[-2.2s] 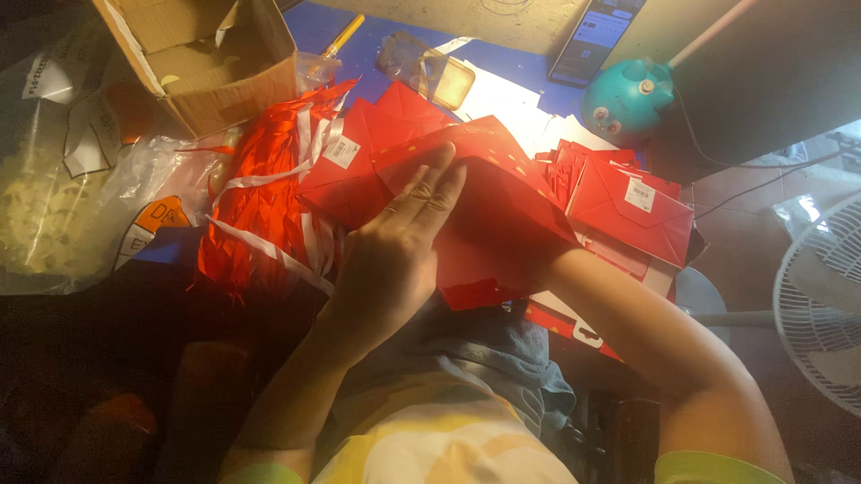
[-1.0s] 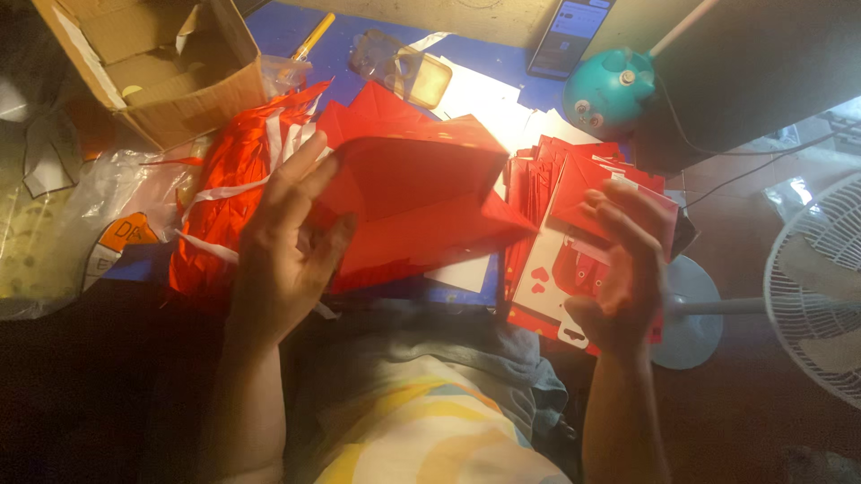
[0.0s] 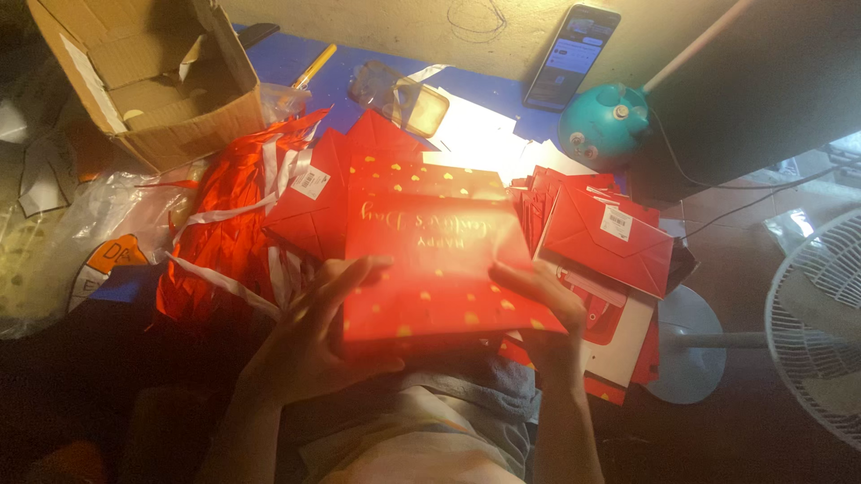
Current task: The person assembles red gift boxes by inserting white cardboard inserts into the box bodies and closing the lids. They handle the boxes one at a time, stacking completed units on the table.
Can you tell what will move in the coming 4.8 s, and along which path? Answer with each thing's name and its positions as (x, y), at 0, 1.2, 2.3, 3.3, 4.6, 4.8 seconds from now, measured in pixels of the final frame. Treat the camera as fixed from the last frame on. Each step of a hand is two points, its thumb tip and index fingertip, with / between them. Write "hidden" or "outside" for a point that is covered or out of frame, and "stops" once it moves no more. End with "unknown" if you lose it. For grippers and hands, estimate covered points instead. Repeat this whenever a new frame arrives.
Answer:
red gift bag with gold hearts: (437, 255) (413, 254) (645, 330) (590, 303) stops
red gift bag with gold hearts: (316, 204) (316, 204) (316, 204) (316, 204) (364, 218) (394, 230)
left hand: (395, 356)/(366, 257) (362, 278)/(347, 249) (520, 298)/(529, 299) (430, 273)/(446, 263) (402, 256)/(394, 251) (389, 263)/(390, 248)
right hand: (493, 322)/(500, 269) (455, 295)/(470, 286) (731, 422)/(684, 338) (641, 331)/(637, 321) (428, 280)/(419, 258) (425, 271)/(424, 266)

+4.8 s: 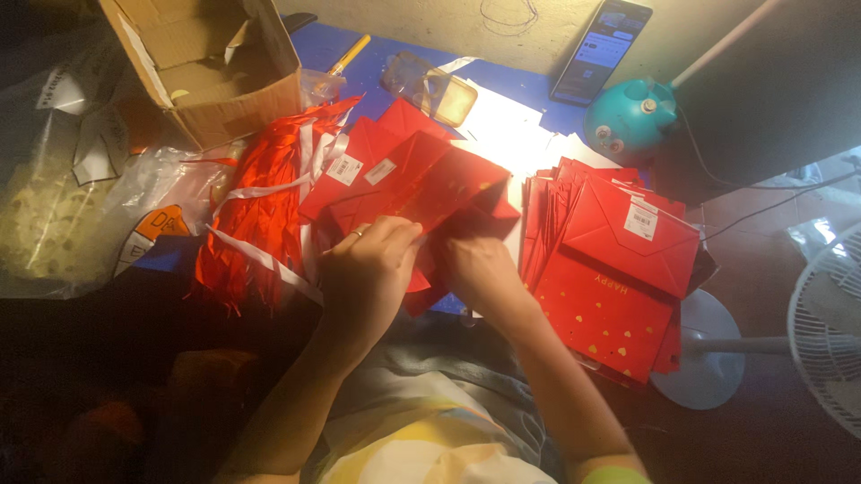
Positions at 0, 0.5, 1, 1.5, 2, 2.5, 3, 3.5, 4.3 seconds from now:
red gift bag with gold hearts: (424, 208) (456, 235) (463, 223) (448, 204) (450, 207) (416, 227) (449, 208) (454, 219) (471, 221)
white cardboard insert: (509, 242) (509, 242) (509, 242) (484, 282) (608, 157) (474, 192) (611, 197) hidden hidden
left hand: (413, 245)/(415, 230) (417, 221)/(432, 186) (402, 216)/(419, 207) (409, 240)/(406, 195) (409, 260)/(418, 204) (392, 256)/(410, 237) (400, 246)/(419, 184) (384, 242)/(427, 189) (404, 237)/(448, 180)
right hand: (445, 257)/(444, 253) (452, 278)/(442, 264) (592, 246)/(587, 243) (471, 263)/(477, 250) (588, 226)/(607, 223) (475, 238)/(531, 159) (685, 222)/(703, 221) (519, 256)/(509, 234) (441, 229)/(430, 214)

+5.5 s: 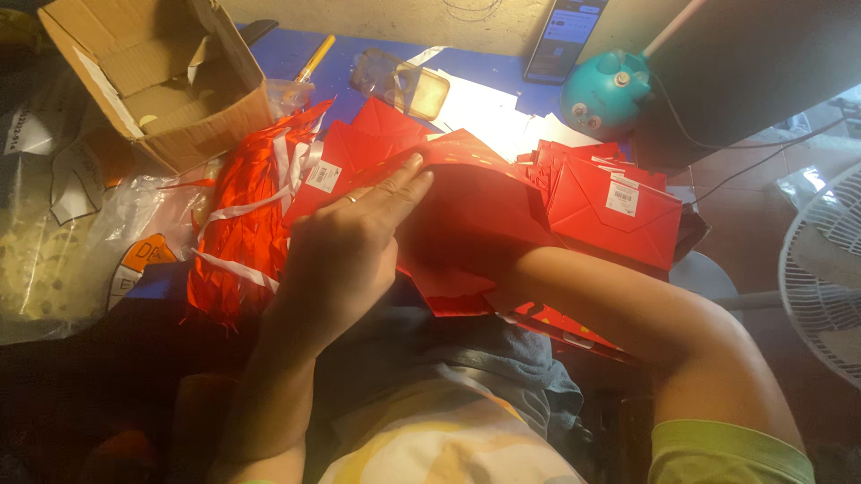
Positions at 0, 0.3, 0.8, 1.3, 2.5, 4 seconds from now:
red gift bag with gold hearts: (464, 215) (464, 218) (413, 177) (421, 153) (411, 252) (632, 246)
left hand: (379, 230)/(423, 173) (385, 240)/(428, 191) (357, 186)/(356, 143) (390, 225)/(349, 140) (345, 262)/(329, 209) (548, 292)/(555, 246)
right hand: (411, 247)/(396, 228) (411, 249)/(396, 228) (529, 259)/(533, 158) (499, 208)/(545, 144) (491, 254)/(480, 221) (608, 286)/(638, 265)

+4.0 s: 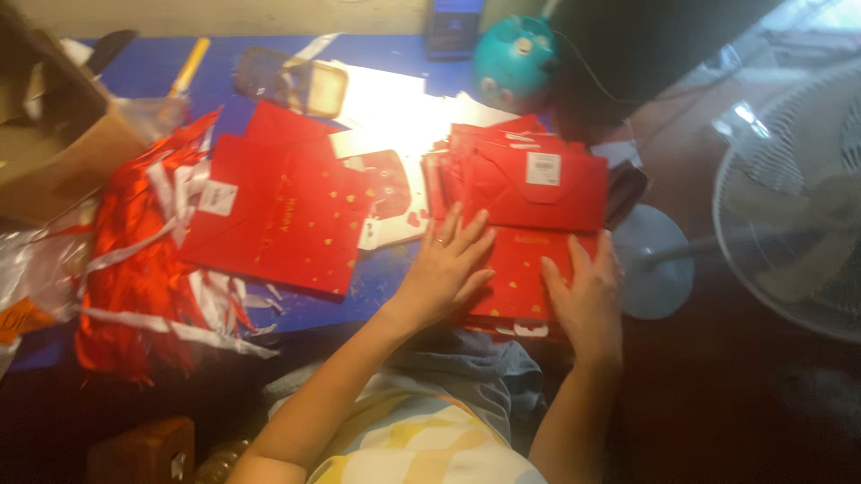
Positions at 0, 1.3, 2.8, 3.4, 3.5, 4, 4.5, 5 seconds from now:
red gift bag with gold hearts: (276, 218) (288, 212) (155, 290) (171, 216) (172, 215) (204, 227) (216, 242) (256, 241)
white cardboard insert: hidden (389, 113) (389, 113) (412, 104) (406, 102) outside (408, 150) hidden
left hand: (489, 277)/(489, 230) (343, 274)/(348, 242) (248, 271)/(248, 262) (276, 242)/(276, 233) (274, 242)/(272, 230) (277, 243)/(274, 216) (300, 262)/(273, 215) (256, 270)/(236, 199)
right hand: (546, 261)/(573, 236) (385, 298)/(379, 274) (419, 82)/(419, 80) (395, 113)/(416, 69) (396, 95)/(408, 73) (430, 22)/(431, 4) (415, 145)/(412, 141) (404, 216)/(403, 214)

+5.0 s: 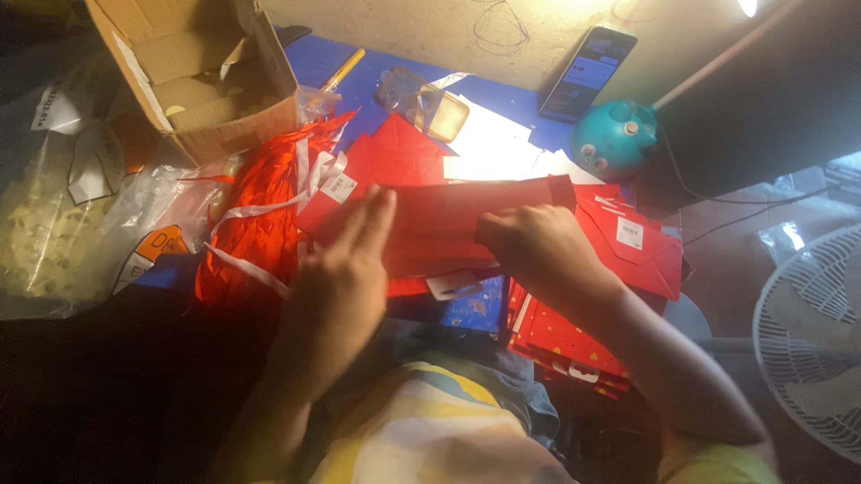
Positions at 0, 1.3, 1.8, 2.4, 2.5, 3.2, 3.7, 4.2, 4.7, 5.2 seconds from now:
red gift bag with gold hearts: (451, 235) (454, 215) (453, 216) (445, 216) (439, 212) (455, 210) (433, 257) (436, 261) (432, 262) (440, 251)
left hand: (371, 254)/(380, 192) (383, 276)/(379, 206) (377, 275)/(377, 212) (372, 273)/(366, 206) (361, 264)/(348, 196) (349, 241)/(352, 175) (385, 249)/(340, 190) (389, 241)/(365, 198) (393, 263)/(385, 220) (390, 240)/(370, 186)
right hand: (494, 244)/(492, 242) (400, 252)/(388, 241) (387, 246)/(372, 233) (379, 244)/(362, 223) (387, 249)/(369, 226) (583, 248)/(549, 196) (472, 259)/(495, 211) (475, 242)/(513, 201) (480, 251)/(492, 202) (487, 256)/(498, 214)

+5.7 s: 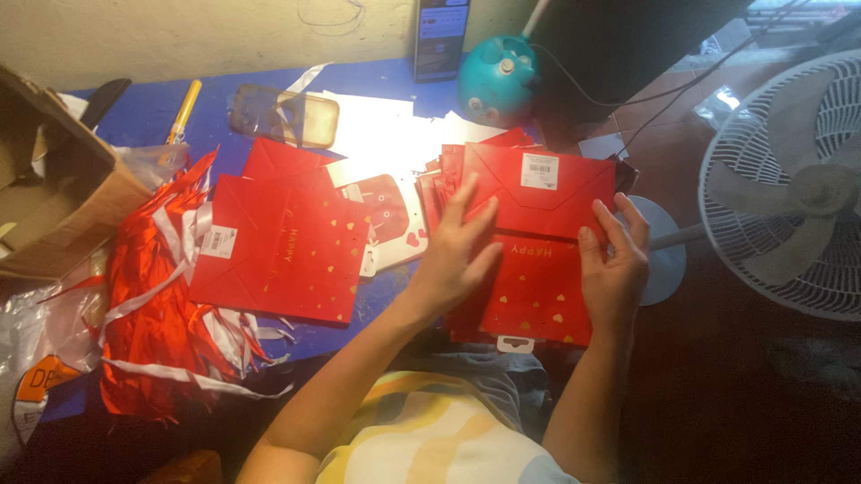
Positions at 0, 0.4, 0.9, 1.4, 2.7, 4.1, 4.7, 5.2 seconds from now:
red gift bag with gold hearts: (535, 245) (515, 242) (529, 233) (514, 230) stops
red gift bag with gold hearts: (280, 250) (280, 250) (285, 240) (287, 240) (320, 258) (294, 253) (350, 276) (338, 281)
white ribbon strip: (188, 378) (188, 378) (188, 378) (188, 378) (188, 378) (192, 388) (147, 324) (205, 237)
left hand: (501, 248)/(499, 196) (508, 266)/(497, 216) (378, 292)/(328, 238) (342, 269)/(334, 256) (306, 320)/(301, 273) (201, 332)/(171, 330) (162, 279)/(147, 261) (271, 232)/(270, 232)
right hand: (585, 229)/(594, 202) (517, 246)/(530, 216) (480, 244)/(493, 203) (409, 277)/(403, 247) (369, 255)/(355, 237) (413, 265)/(337, 160) (387, 312)/(344, 257) (387, 301)/(350, 252)

